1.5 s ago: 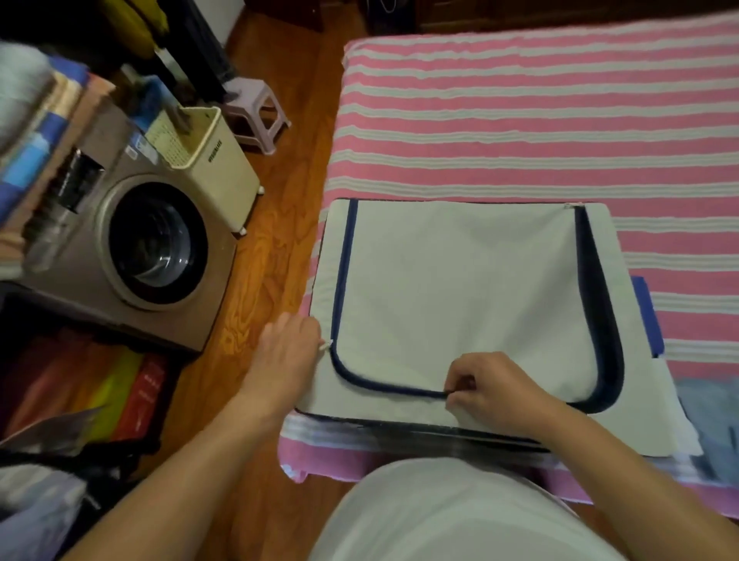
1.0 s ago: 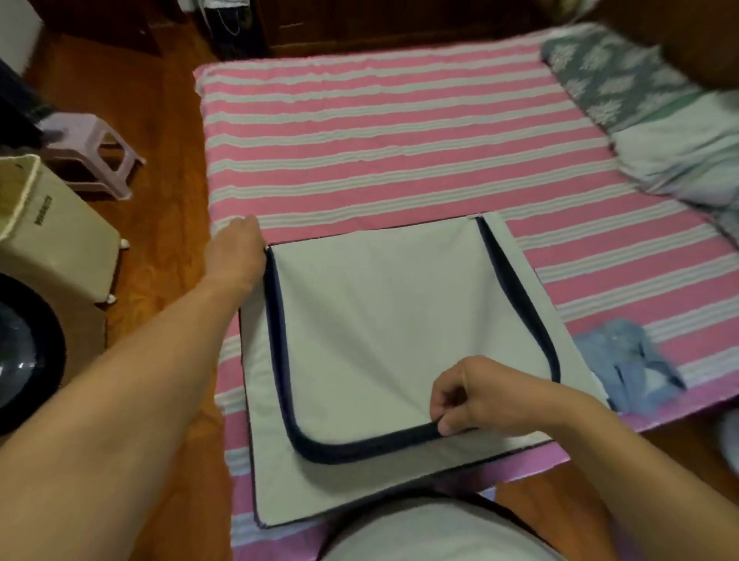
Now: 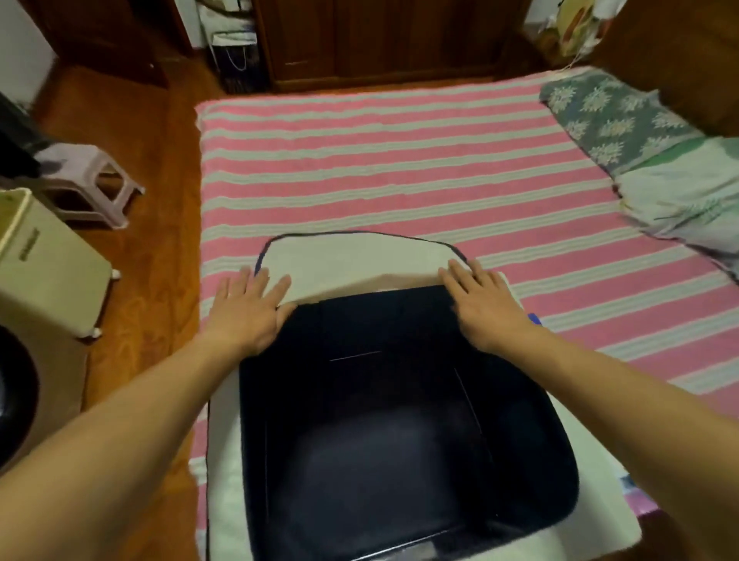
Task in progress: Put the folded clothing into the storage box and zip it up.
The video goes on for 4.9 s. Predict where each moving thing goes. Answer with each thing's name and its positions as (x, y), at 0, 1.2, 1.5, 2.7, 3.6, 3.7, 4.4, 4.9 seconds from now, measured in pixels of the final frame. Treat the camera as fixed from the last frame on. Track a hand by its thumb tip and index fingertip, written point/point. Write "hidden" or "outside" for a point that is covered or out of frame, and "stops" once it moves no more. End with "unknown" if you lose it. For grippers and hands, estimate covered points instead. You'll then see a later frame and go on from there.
folded white clothing: (616, 459) (616, 459) (576, 441) outside (383, 431) (376, 427) (337, 452) (324, 455)
left hand: (290, 301)/(283, 274) (697, 540)/(640, 496) (554, 447)/(523, 424) outside (364, 423)/(337, 386) (357, 420)/(333, 386) (321, 469)/(296, 432) (395, 403)/(396, 389)
right hand: (460, 306)/(447, 267) (706, 522)/(687, 501) (587, 445)/(582, 407) outside (412, 427)/(418, 381) (401, 424)/(407, 381) (358, 487)/(359, 423) (424, 388)/(413, 369)

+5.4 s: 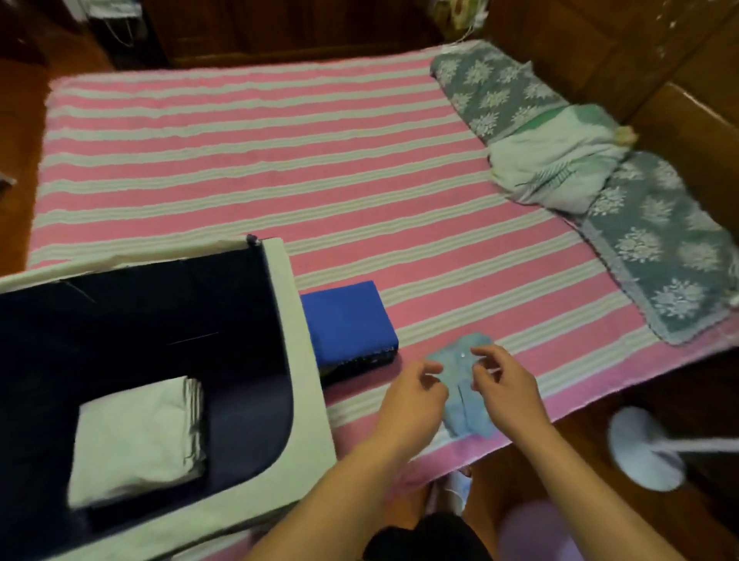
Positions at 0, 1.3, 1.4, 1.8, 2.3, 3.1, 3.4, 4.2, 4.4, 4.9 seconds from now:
folded blue and black clothing stack: (349, 327) (368, 317) (368, 318) (365, 317) (374, 315) (382, 281) (135, 384) (247, 396) (243, 392) (234, 400)
left hand: (436, 381)/(442, 365) (361, 335)/(330, 318) (363, 339)/(334, 320) (361, 340)/(338, 320) (364, 336)/(342, 323) (332, 311)/(285, 255) (106, 397)/(84, 351) (232, 431)/(229, 382) (224, 424)/(226, 381) (175, 399)/(172, 376)
right hand: (478, 366)/(468, 353) (382, 325)/(370, 305) (383, 329)/(373, 307) (381, 330)/(369, 307) (392, 316)/(377, 301) (406, 289)/(390, 237) (187, 367)/(183, 329) (265, 401)/(276, 381) (256, 395)/(271, 382) (219, 409)/(220, 375)

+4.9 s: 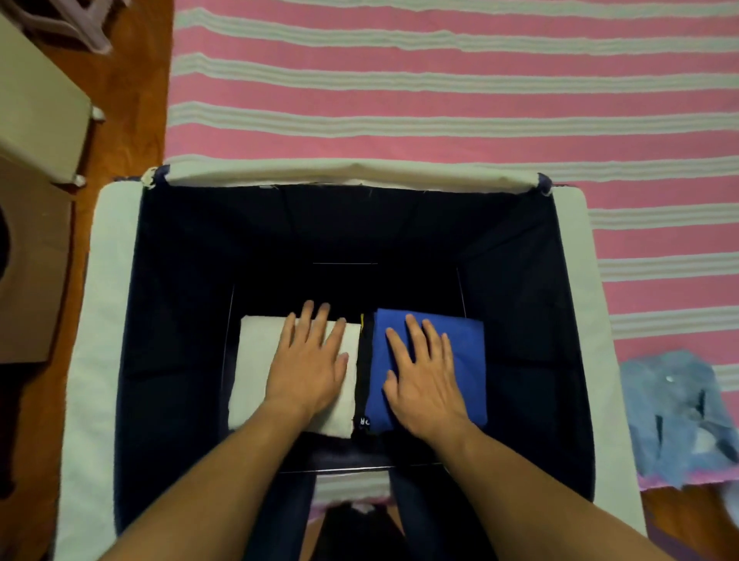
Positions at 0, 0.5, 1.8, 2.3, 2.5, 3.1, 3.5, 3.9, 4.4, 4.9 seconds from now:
folded light blue denim shirt: (677, 414) (677, 414) (677, 414) (677, 414) (666, 413) outside outside (345, 514) (354, 408) (354, 386)
left hand: (345, 348)/(337, 314) (328, 334)/(320, 324) outside (677, 453)/(667, 462) (654, 408)/(627, 417) outside outside (249, 491)/(260, 476) (275, 421)/(302, 414) (348, 356)/(336, 312)
right hand: (392, 375)/(394, 331) (371, 379)/(370, 340) outside outside (704, 391)/(694, 386) outside outside (428, 481)/(461, 373) (410, 385)/(413, 360) (365, 367)/(373, 324)

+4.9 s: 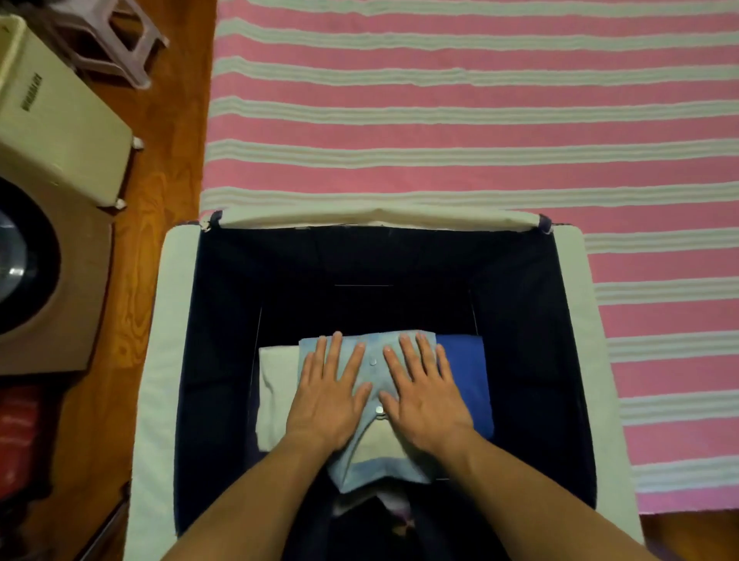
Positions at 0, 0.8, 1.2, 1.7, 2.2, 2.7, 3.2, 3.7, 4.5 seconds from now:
fabric storage box with zippered lid: (381, 387) (381, 387) (392, 377) (415, 451) (400, 426) (388, 423) (383, 410) (376, 407) (379, 432)
left hand: (368, 377)/(357, 337) (289, 307)/(306, 297) (249, 332)/(267, 322) (23, 449)/(96, 395) outside/(237, 534) (254, 551)/(238, 533) (240, 560)/outside outside/(228, 560) outside
right hand: (383, 387)/(391, 347) (514, 178)/(507, 186) (478, 190)/(488, 205) (599, 300)/(585, 295) (573, 432)/(555, 429) (590, 363)/(562, 353) (565, 230)/(553, 234) (596, 488)/(589, 502) outside

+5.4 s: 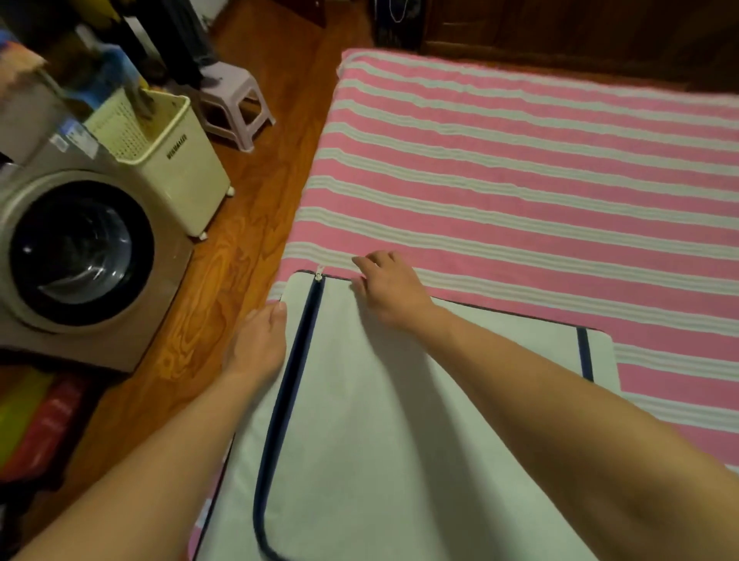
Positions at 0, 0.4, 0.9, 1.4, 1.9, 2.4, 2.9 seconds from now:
fabric storage box with zippered lid: (416, 428) (418, 409) (423, 418) (427, 431) (433, 426) (424, 494) (420, 493)
left hand: (276, 303)/(287, 326) (280, 307)/(294, 327) (279, 305)/(287, 306) (277, 309)/(282, 309) (275, 321)/(278, 315) (213, 516)/(224, 483) (224, 506)/(217, 449)
right hand: (357, 275)/(359, 259) (316, 276)/(321, 285) (315, 283)/(315, 283) (307, 276)/(306, 271) (326, 294)/(318, 299) outside outside

